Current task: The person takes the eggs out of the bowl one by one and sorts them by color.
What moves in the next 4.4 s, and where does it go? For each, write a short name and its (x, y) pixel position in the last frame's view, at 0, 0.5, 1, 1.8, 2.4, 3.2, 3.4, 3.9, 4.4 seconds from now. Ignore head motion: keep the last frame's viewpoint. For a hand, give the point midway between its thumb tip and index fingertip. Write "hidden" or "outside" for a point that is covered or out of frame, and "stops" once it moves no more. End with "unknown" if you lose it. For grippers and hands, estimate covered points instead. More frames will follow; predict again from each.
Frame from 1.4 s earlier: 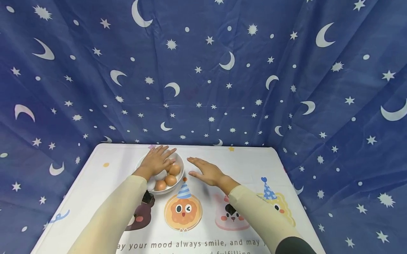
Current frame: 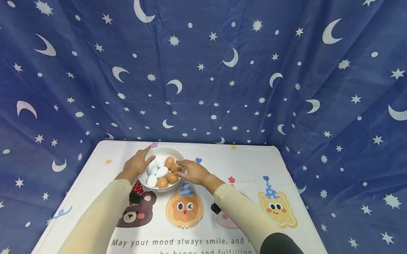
brown egg: (172, 178) (172, 178) (172, 178) (170, 177) (168, 177) (168, 177) (168, 177) (167, 176) (165, 172)
left hand: (152, 151) (145, 154) (143, 156) stops
right hand: (175, 167) (173, 171) (170, 174) (168, 176) (166, 178) (167, 176) (167, 176) (165, 175) (164, 170)

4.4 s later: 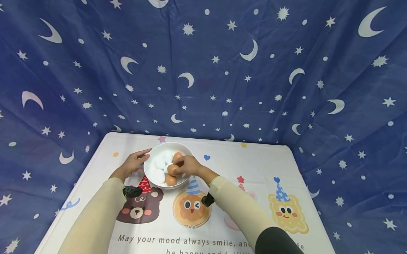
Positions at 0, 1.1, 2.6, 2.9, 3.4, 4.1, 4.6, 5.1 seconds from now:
brown egg: (173, 170) (200, 151) (219, 160) stops
right hand: (172, 168) (200, 150) (219, 158) (219, 158) (221, 157) (207, 153) (189, 158) (179, 163)

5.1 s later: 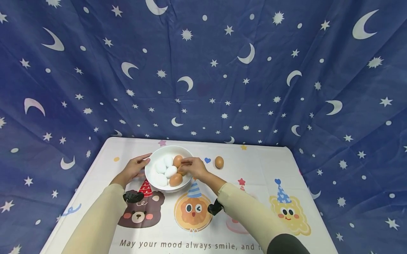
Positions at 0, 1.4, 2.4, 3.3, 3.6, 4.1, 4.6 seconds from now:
brown egg: (176, 180) (172, 184) (169, 184) (167, 175) (169, 170) (187, 158) (215, 149)
right hand: (179, 166) (171, 183) (170, 183) (167, 174) (169, 169) (188, 157) (215, 148)

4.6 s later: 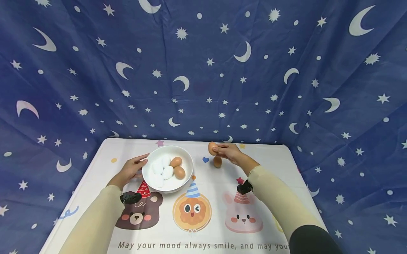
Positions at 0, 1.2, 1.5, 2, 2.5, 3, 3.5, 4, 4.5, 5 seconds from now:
brown egg: (213, 148) (227, 162) stops
right hand: (213, 147) (228, 160) (227, 160) (227, 160) (228, 160) (229, 159) (232, 153) (211, 148) (189, 156) (177, 165)

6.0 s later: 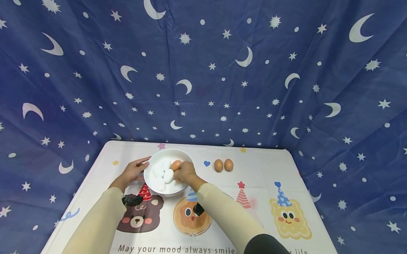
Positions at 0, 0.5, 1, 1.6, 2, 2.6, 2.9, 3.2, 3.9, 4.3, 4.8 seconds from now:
brown egg: (179, 175) (176, 174) (175, 173) (174, 172) (174, 172) (172, 168) (173, 168) (177, 163) (187, 159) (202, 157) (223, 153)
right hand: (175, 176) (173, 174) (173, 173) (172, 172) (173, 171) (171, 167) (171, 165) (176, 161) (186, 158) (202, 154) (223, 151)

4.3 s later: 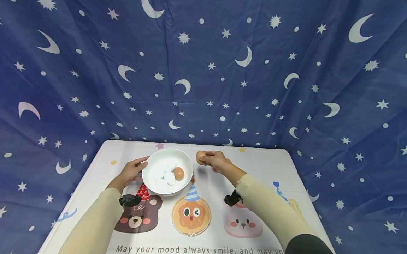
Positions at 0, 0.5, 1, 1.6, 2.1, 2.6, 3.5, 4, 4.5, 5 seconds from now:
brown egg: (201, 157) (222, 154) (235, 155) (238, 161) (237, 164) stops
right hand: (200, 155) (222, 151) (235, 152) (238, 159) (237, 162) (238, 163) (242, 153) (213, 150) (190, 159) (181, 164)

